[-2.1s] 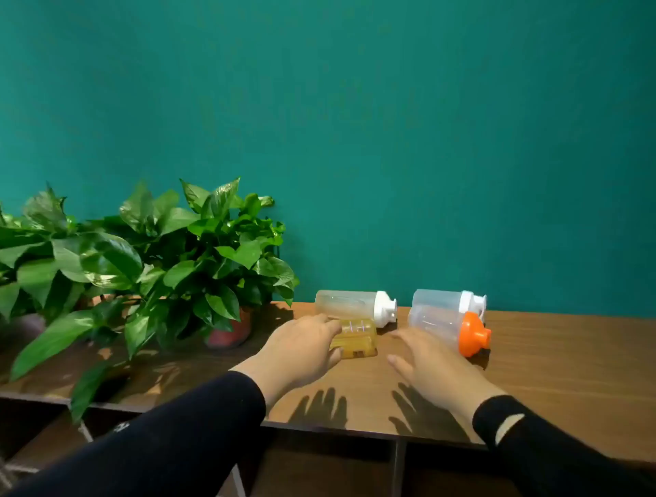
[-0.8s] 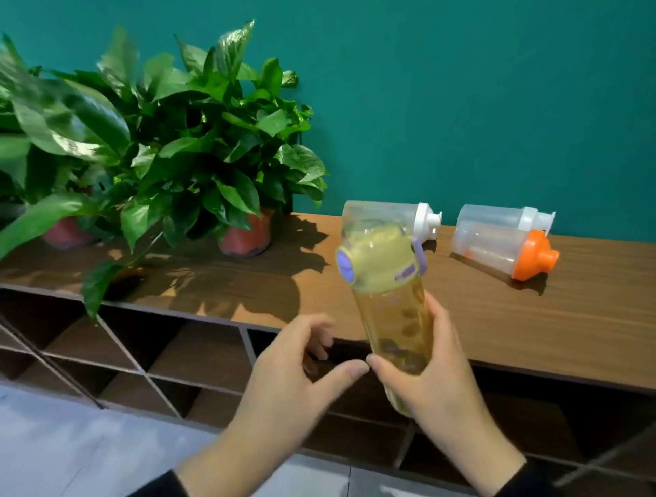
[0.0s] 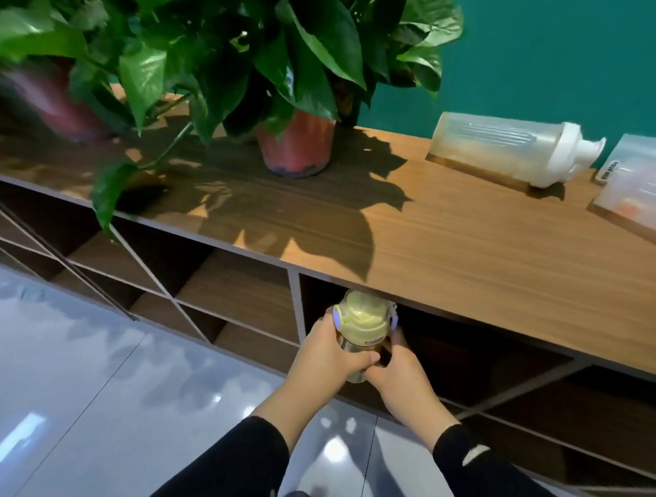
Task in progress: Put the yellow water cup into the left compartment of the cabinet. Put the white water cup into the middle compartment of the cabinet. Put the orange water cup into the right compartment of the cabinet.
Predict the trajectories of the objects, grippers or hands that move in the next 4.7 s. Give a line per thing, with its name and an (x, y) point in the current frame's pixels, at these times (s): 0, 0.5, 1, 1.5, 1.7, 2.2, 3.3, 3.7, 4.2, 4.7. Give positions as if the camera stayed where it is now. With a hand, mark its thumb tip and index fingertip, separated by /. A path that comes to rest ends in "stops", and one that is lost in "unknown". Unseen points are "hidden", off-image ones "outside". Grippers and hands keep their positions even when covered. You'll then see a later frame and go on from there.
yellow water bottle: (363, 332) (357, 313) (368, 317) (384, 322) stops
tall shaker cup with white lid: (512, 151) (512, 151) (512, 151) (532, 150) (525, 158) outside (446, 345) (451, 352) (484, 364) (484, 364)
shaker cup with orange lid: (631, 200) (631, 200) (631, 200) (631, 200) (631, 200) (631, 200) (631, 200) (631, 200) (631, 200) outside
left hand: (383, 359)/(359, 318) (367, 339)/(339, 303) (520, 286)/(522, 267) (513, 175)/(533, 111) (516, 189)/(523, 129) outside (431, 364)/(423, 339) (461, 382)/(438, 365) (629, 281)/(621, 247) (604, 259)/(572, 213)
right hand: (361, 367)/(371, 331) (353, 350)/(373, 314) (579, 257)/(556, 239) (562, 261)/(555, 232) (558, 261)/(555, 234) outside (443, 371)/(468, 333) (459, 375)/(468, 361) outside outside

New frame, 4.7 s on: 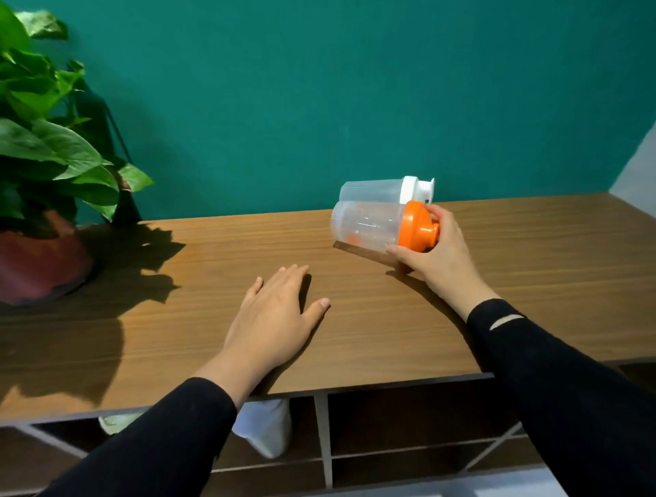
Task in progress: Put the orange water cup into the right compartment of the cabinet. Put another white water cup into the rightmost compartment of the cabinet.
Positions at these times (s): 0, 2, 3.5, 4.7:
shaker cup with orange lid: (385, 225) (375, 411) stops
short clear shaker cup with white lid: (385, 192) (385, 192) (399, 244) (481, 408)

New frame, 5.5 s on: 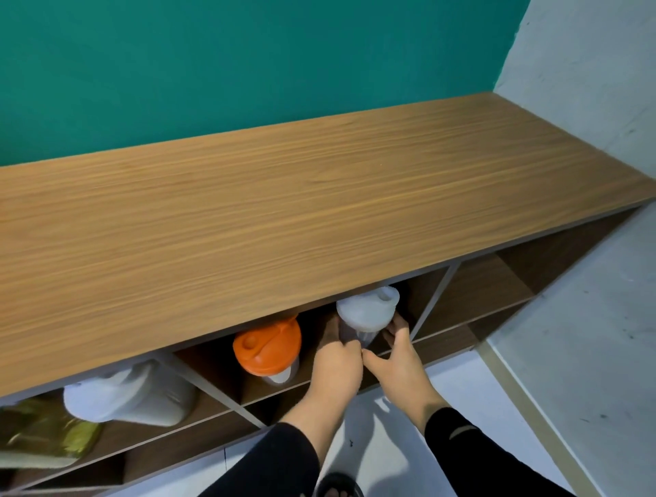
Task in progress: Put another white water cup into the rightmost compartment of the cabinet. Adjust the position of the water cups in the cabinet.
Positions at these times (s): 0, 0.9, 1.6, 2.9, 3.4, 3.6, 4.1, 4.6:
yellow water bottle: (41, 432) (41, 432) (41, 432) (41, 432) (41, 432) (41, 432) (29, 421) (31, 417)
tall shaker cup with white lid: (131, 396) (131, 396) (131, 396) (114, 397) (135, 390) stops
left hand: (354, 346)/(365, 340) (306, 402)/(309, 393) (267, 391)/(253, 365) (108, 453)/(105, 410) (120, 427)/(126, 370) (97, 450)/(114, 425) outside outside
right hand: (359, 351)/(386, 315) (346, 388)/(349, 373) (297, 366)/(292, 358) (126, 438)/(160, 376) (139, 442)/(182, 378) (132, 471)/(157, 438) (37, 465)/(48, 400) (36, 465)/(49, 396)

